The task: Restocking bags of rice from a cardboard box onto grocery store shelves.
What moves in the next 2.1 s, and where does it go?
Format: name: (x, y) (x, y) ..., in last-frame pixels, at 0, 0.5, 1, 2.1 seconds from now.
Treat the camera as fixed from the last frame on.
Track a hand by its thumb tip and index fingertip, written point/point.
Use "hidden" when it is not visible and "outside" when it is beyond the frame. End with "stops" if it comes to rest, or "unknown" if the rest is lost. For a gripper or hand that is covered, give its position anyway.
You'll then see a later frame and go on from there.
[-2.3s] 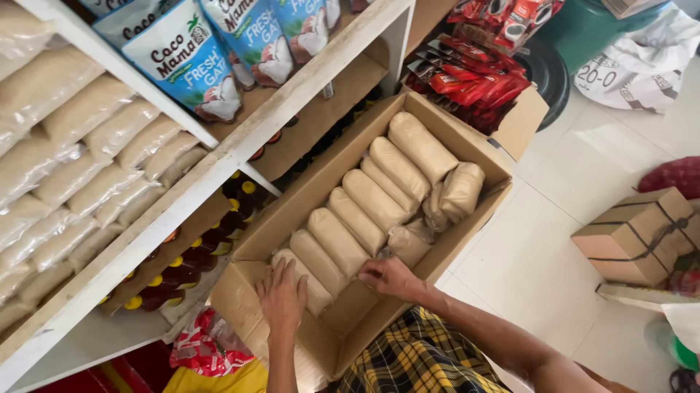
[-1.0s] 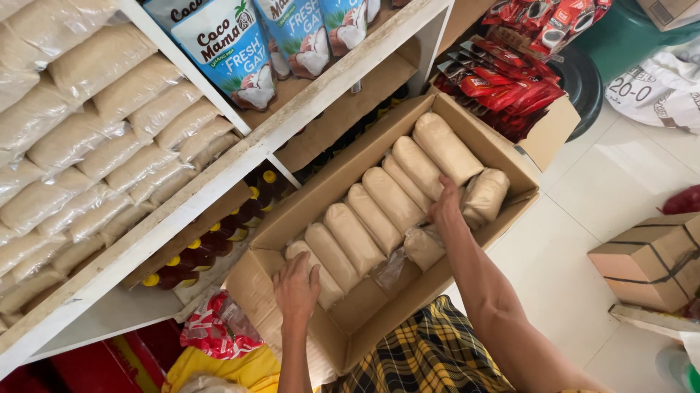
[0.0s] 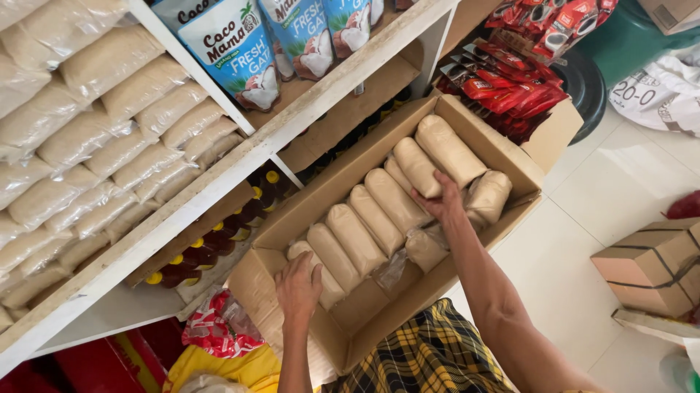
clear plastic bag of rice: (417, 167) (414, 177) (381, 245) (334, 259)
left hand: (318, 267)/(309, 252) (340, 261)/(328, 248) (359, 222)/(367, 217) (305, 230)/(305, 214)
right hand: (436, 170)/(432, 169) (426, 183)/(420, 179) (398, 264)/(397, 242) (340, 266)/(334, 255)

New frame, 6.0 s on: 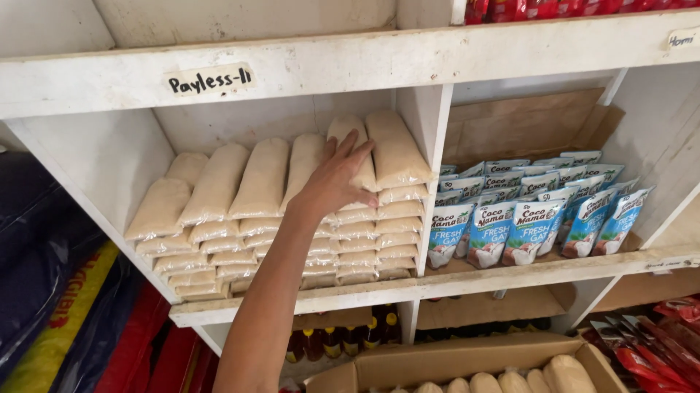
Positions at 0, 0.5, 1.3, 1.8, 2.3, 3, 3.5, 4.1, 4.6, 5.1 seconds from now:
clear plastic bag of rice: (352, 153) (344, 147) (312, 178) stops
left hand: (374, 211)/(371, 140) (375, 214)/(374, 144) outside outside outside outside outside outside outside outside

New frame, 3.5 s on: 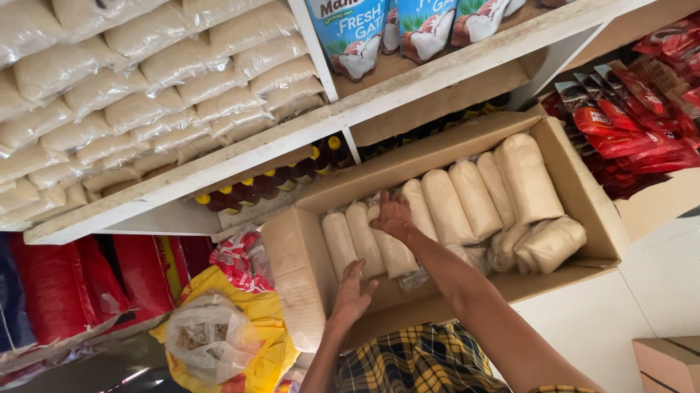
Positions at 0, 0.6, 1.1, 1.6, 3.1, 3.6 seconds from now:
clear plastic bag of rice: (394, 246) (376, 269) (356, 294) (305, 338) outside hidden
left hand: (375, 282)/(362, 258) (380, 285)/(365, 260) (392, 287)/(375, 255) (364, 281)/(351, 250) (258, 259)/(227, 225) (260, 260)/(246, 224)
right hand: (372, 224)/(385, 199) (388, 274)/(378, 249) (364, 265)/(359, 223) (354, 243)/(345, 240) (368, 224)/(361, 222) (274, 303)/(234, 251)

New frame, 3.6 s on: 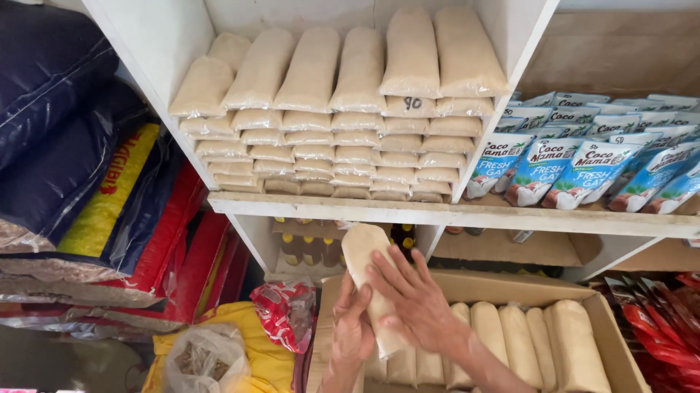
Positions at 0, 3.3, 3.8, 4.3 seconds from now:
clear plastic bag of rice: (375, 286) (370, 50) (369, 47) (374, 89)
left hand: (367, 287)/(361, 258) (400, 131)/(395, 57) (400, 119)/(390, 50) (409, 248)/(397, 209)

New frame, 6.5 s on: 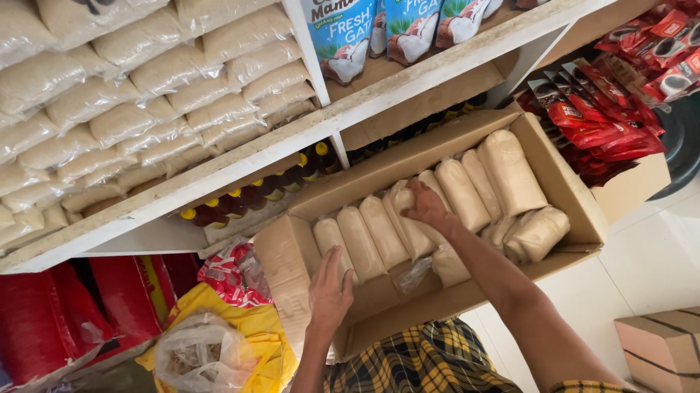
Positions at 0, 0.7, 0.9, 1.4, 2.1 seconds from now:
clear plastic bag of rice: (413, 218) (363, 296) (327, 318) outside outside
left hand: (349, 271)/(337, 247) (368, 264)/(343, 239) (380, 265)/(353, 234) (352, 269)/(333, 245) (275, 272)/(293, 240)
right hand: (402, 212)/(409, 183) (385, 234)/(382, 207) (361, 237)/(361, 193) (326, 245)/(316, 202) (283, 276)/(279, 226)

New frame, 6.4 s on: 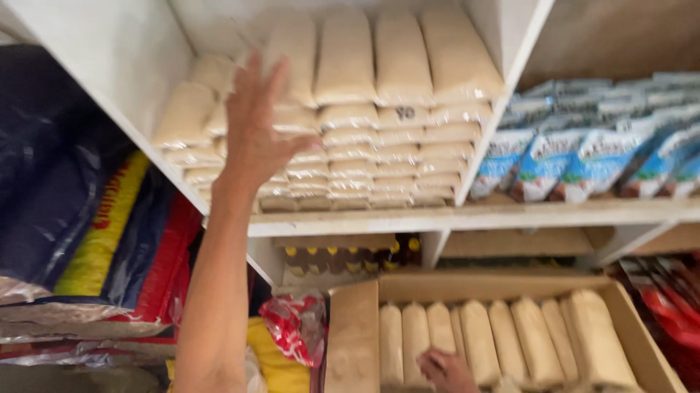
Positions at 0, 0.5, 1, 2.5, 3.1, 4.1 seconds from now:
clear plastic bag of rice: (479, 342) (479, 342) (479, 342) (467, 346) (448, 349) (374, 299)
left hand: (323, 155)/(294, 73) (399, 306)/(379, 257) (396, 358)/(393, 323) (390, 355)/(392, 329) (422, 356)/(410, 319) (361, 303)/(368, 287)
right hand: (421, 375)/(421, 377) (451, 345)/(452, 351) (446, 357)/(448, 354) (439, 338)/(452, 304) (441, 352)/(445, 325) (389, 343)/(389, 319)

